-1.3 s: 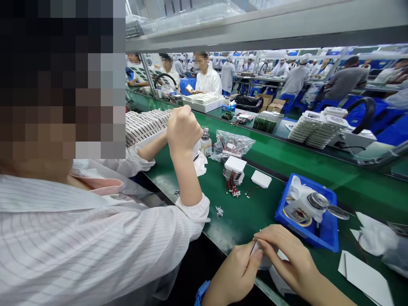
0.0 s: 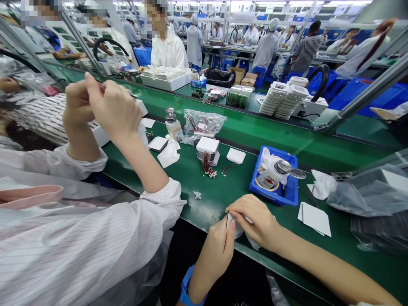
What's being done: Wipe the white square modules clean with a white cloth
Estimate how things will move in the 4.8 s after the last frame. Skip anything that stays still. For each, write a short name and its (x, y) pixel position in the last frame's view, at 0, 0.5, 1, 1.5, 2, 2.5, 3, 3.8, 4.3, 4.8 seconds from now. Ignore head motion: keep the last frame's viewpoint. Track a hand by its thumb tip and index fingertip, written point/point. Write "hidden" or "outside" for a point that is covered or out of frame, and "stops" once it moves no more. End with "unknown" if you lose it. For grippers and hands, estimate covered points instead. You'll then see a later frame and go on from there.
white square module: (231, 224) (231, 219) (232, 218) (232, 222) (234, 222) (238, 216) (239, 215) (240, 214) (240, 214) (237, 218)
left hand: (232, 220)/(241, 226) (232, 218)/(242, 222) (231, 218)/(241, 219) (233, 222)/(242, 224) (235, 224)/(244, 226) (236, 223)/(242, 210) stops
right hand: (234, 213)/(226, 212) (234, 209)/(228, 211) (235, 208)/(227, 209) (236, 214)/(233, 215) (238, 216)/(233, 219) (239, 215)/(236, 221) (238, 217)/(237, 219) (232, 224)/(234, 221) (234, 221)/(236, 222) (239, 216)/(239, 220)

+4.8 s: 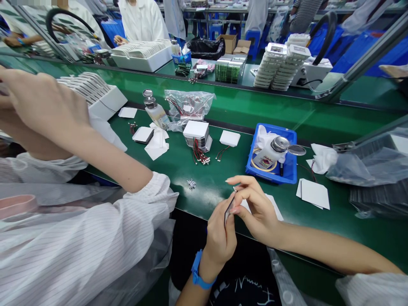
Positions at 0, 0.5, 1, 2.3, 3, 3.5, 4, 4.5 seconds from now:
white square module: (231, 207) (224, 207) (223, 208) (202, 245) (229, 222) (236, 211) stops
white wiping cloth: (265, 209) (265, 209) (265, 209) (265, 209) (255, 210) (348, 153) (296, 147) (299, 144)
left hand: (231, 215)/(235, 196) (217, 209)/(227, 214) (211, 201)/(225, 198) (189, 240)/(203, 233) (225, 221)/(226, 203) (230, 207)/(232, 195) stops
right hand: (232, 205)/(232, 209) (241, 192)/(241, 196) (255, 170)/(256, 175) (198, 190)/(191, 185) (240, 191)/(241, 195) (360, 116)/(362, 118) (282, 141)/(284, 145) (289, 137)/(295, 139)

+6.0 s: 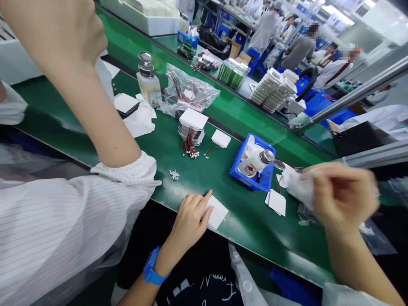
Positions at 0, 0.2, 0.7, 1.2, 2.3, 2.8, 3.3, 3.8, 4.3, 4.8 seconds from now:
white wiping cloth: (303, 189) (234, 207) (225, 207) (226, 211) (228, 210) (227, 210) (227, 211) (236, 213) (236, 218) (235, 218)
left hand: (210, 207)/(212, 192) (210, 206)/(212, 193) (210, 206)/(210, 198) (210, 206)/(210, 200) (210, 206)/(210, 199) (210, 206)/(210, 199) (210, 206)/(210, 199) (202, 205)/(204, 197) stops
right hand: (312, 175)/(313, 173) (234, 199)/(231, 201) (215, 195)/(214, 199) (214, 195)/(215, 198) (214, 194)/(215, 198) (213, 194)/(215, 198) (213, 195)/(215, 199) (224, 197)/(225, 201) (223, 203)/(224, 207) (223, 203)/(224, 207)

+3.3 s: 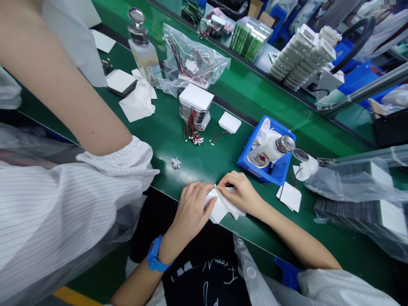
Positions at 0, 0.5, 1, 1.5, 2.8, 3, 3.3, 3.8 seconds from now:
white square module: (216, 207) (211, 201) (211, 201) (211, 200) (215, 208) stops
white wiping cloth: (233, 203) (241, 206) (241, 211) (239, 212) (235, 207) (235, 208) (234, 208) (236, 197)
left hand: (214, 196)/(214, 190) (205, 195)/(208, 187) (204, 195)/(207, 187) (204, 195)/(207, 188) (212, 200)/(212, 194) stops
right hand: (218, 185)/(219, 189) (230, 188)/(231, 192) (228, 194)/(229, 198) (228, 194)/(229, 198) (219, 188)/(220, 191) (219, 189)/(220, 192) (219, 188)/(220, 192) (228, 177)/(229, 180)

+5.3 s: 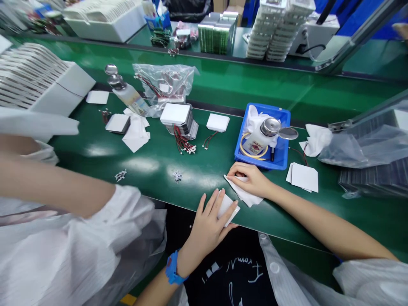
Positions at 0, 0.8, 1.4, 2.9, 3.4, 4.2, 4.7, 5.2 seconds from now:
white square module: (227, 209) (216, 211) (217, 215) (220, 209) (218, 206) (227, 197) (215, 196) (215, 197)
white wiping cloth: (246, 192) (247, 182) stops
left hand: (234, 221)/(237, 202) (221, 222)/(211, 201) (228, 228)/(217, 205) (226, 227)/(215, 207) (230, 217)/(213, 195) (231, 212)/(223, 191) (221, 203)/(215, 194) (222, 204)/(208, 196)
right hand: (227, 177)/(229, 179) (230, 186)/(217, 183) (221, 203)/(211, 197) (230, 199)/(221, 194) unknown

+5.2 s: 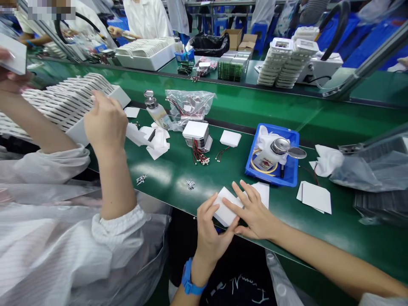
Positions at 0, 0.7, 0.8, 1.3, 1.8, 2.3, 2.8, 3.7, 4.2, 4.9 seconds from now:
white square module: (227, 207) (232, 211) (231, 210) (231, 207) (233, 204) (232, 204) (231, 205) (228, 138) stops
left hand: (233, 215)/(222, 204) (236, 219)/(228, 208) (236, 218)/(229, 208) (238, 215)/(231, 204) (237, 214)/(235, 202) (236, 213)/(232, 199) (238, 215)/(229, 202) (213, 232)/(198, 214) (208, 231)/(209, 221) (226, 227)/(238, 221)
right hand: (231, 235)/(222, 201) (239, 211)/(233, 189) (238, 209)/(233, 189) (241, 203)/(231, 196) (240, 197)/(242, 191) (242, 193)/(244, 191) (238, 199)/(239, 189) (227, 132)/(223, 131) (238, 185)/(239, 187) (312, 202)/(307, 190)

